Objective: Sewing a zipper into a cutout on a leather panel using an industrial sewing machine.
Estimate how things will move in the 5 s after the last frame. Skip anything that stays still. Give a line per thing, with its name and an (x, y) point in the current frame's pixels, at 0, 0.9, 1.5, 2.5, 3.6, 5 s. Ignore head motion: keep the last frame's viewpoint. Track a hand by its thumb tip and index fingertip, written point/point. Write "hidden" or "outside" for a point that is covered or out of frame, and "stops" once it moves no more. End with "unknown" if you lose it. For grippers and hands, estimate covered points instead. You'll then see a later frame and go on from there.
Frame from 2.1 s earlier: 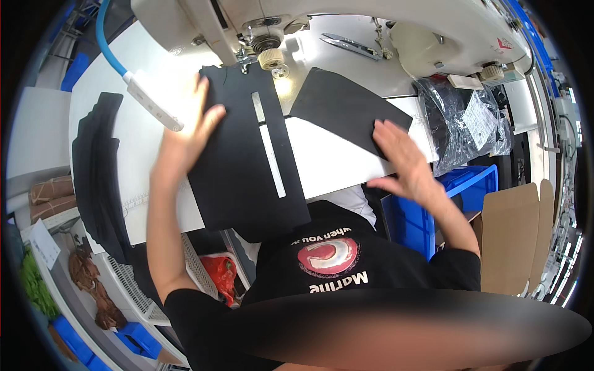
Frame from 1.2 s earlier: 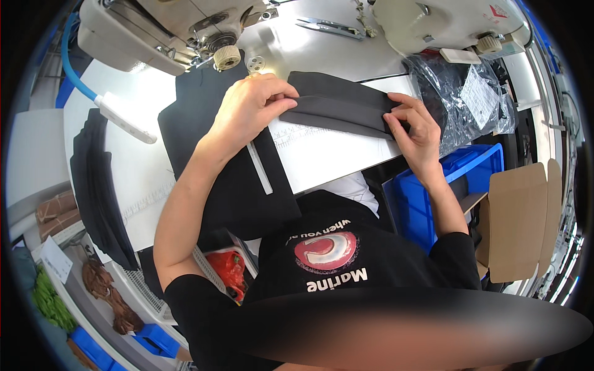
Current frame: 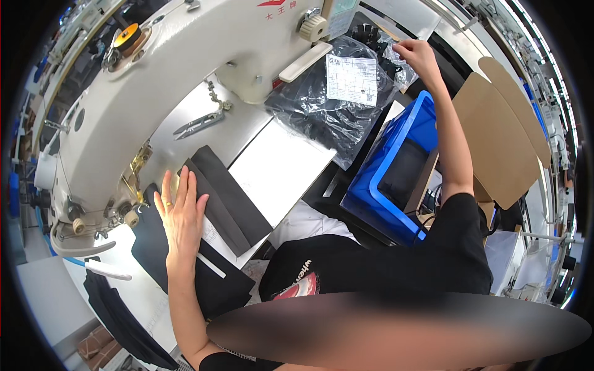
black zipper: hidden (360, 74) (242, 214) (223, 212) (219, 212) (226, 200)
right hand: (389, 48)/(389, 48) (368, 26)/(365, 26) (231, 192)/(236, 195) (217, 173)/(199, 166) (256, 256)/(239, 251) (253, 216)/(244, 217)

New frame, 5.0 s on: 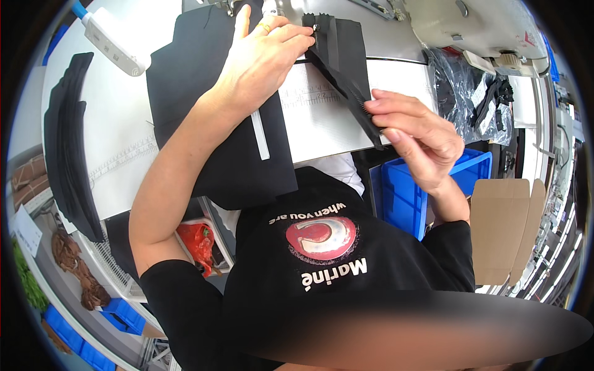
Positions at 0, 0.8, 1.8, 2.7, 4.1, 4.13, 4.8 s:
dark gray fabric lining piece: (343, 74) (342, 85) (340, 84) (302, 97) (304, 92) stops
black zipper: (342, 82) (322, 85) (319, 86) (262, 97) stops
left hand: (298, 49)/(307, 38) (304, 58)/(308, 38) (308, 128)/(302, 73) (241, 192)/(256, 160) (262, 196)/(267, 169) stops
right hand: (383, 123)/(370, 115) (339, 155)/(335, 149) (324, 73)/(324, 39) (287, 86)/(270, 55) stops

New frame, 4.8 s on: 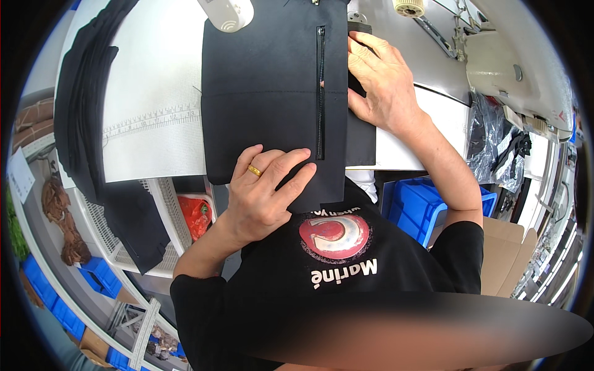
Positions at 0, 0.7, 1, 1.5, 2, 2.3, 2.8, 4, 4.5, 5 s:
black leather panel with slot cutout: (275, 95) (272, 93) (272, 93) (272, 92) (272, 91) (272, 91) (274, 91) (275, 81) stops
dark gray fabric lining piece: (358, 100) (356, 100) (356, 100) (356, 99) (355, 99) (356, 100) (359, 103) (359, 82) (359, 76) (359, 77)
black zipper: (320, 94) (319, 93) (319, 93) (319, 94) (319, 94) (318, 94) (320, 94) (319, 74) stops
left hand: (295, 190)/(308, 167) (300, 210)/(305, 164) (301, 217)/(301, 161) (305, 76)/(313, 48) (308, 77)/(316, 46) (310, 77)/(316, 46) (313, 83)/(317, 47) (313, 66)/(317, 27) stops

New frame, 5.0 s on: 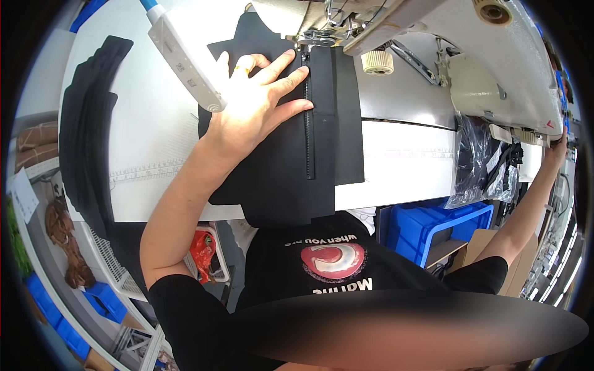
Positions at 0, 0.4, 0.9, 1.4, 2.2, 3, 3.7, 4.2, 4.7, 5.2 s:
black leather panel with slot cutout: (269, 122) (269, 123) (270, 121) (273, 120) (271, 120) (268, 110) (268, 107) (268, 106) (260, 100) (268, 96)
dark gray fabric lining piece: (345, 117) (345, 117) (347, 115) (351, 118) (351, 119) (347, 110) (348, 107) (347, 103) (337, 111) (339, 110)
black zipper: (309, 115) (309, 115) (310, 114) (314, 114) (313, 114) (308, 106) (308, 102) (310, 98) (311, 107) (316, 109)
left hand: (302, 107)/(301, 68) (301, 107)/(301, 69) (305, 105)/(301, 71) (307, 103)/(306, 67) (308, 105)/(305, 73) (301, 102)/(300, 72) (298, 108)/(299, 69) (301, 175)/(304, 149) (293, 125)/(281, 117) (302, 118)/(300, 93)
right hand: (564, 126)/(558, 120) (564, 122)/(557, 116) (571, 133)/(569, 122) (316, 74)/(313, 43) (326, 81)/(320, 64) (327, 75)/(318, 59) (352, 85)/(329, 60) (341, 171)/(338, 161) (333, 155)/(328, 144) (334, 165)/(326, 159)

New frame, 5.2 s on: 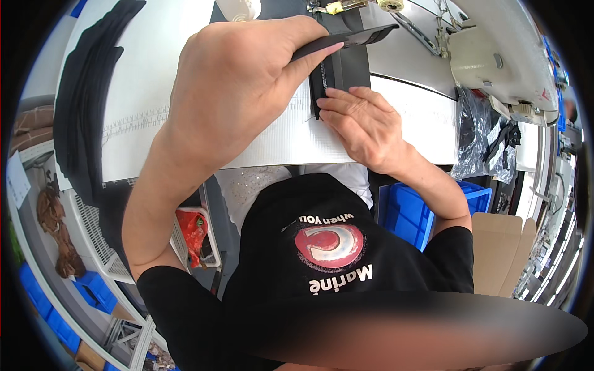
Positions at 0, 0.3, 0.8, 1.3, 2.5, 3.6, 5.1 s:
black leather panel with slot cutout: (283, 28) (287, 24) (277, 58) (273, 62) (273, 58) (274, 39) (269, 3)
dark gray fabric lining piece: (345, 65) (344, 67) (351, 61) (350, 66) (350, 57) (349, 39) (347, 24)
black zipper: (322, 63) (319, 63) (316, 53) (314, 57) (313, 50) (313, 36) hidden
left hand: (316, 47)/(314, 29) (318, 50)/(320, 32) (286, 134)/(311, 106) (294, 149)/(303, 122) (291, 76)/(301, 54) (295, 58)/(301, 29) (304, 52)/(306, 23)
right hand: (339, 120)/(332, 112) (330, 127)/(324, 118) (314, 158)/(312, 137) (310, 169)/(315, 148) (329, 139)/(312, 112) (327, 105)/(314, 76) (362, 6)/(356, 27)

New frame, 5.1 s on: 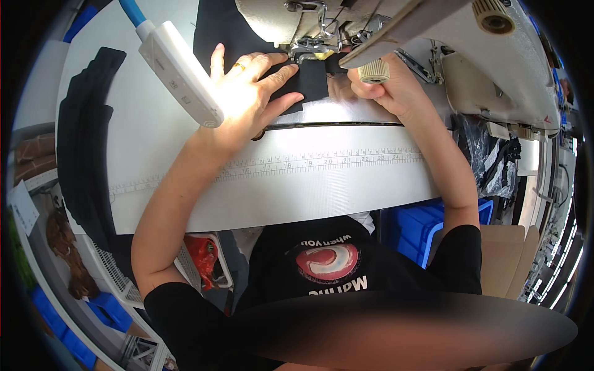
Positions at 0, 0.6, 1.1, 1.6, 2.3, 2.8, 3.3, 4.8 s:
black leather panel with slot cutout: (251, 48) (249, 46) (252, 43) (343, 61) (354, 58) (347, 59) (345, 63) (356, 87)
dark gray fabric lining piece: (334, 63) hidden hidden (331, 102) (344, 104) (345, 102) (346, 102) (345, 149)
black zipper: hidden hidden hidden (335, 66) (348, 67) (350, 69) (349, 71) (358, 112)
left hand: (293, 98)/(292, 67) (287, 96)/(291, 70) (289, 94)/(290, 68) (278, 85)/(284, 67) (264, 83)/(280, 67) (259, 79)/(275, 64) (268, 82)/(280, 69) (299, 101)/(276, 110)
right hand: (349, 43)/(344, 66) (319, 88)/(306, 69) (314, 91)/(312, 71) (368, 105)/(371, 82) (440, 88)/(441, 76) unknown

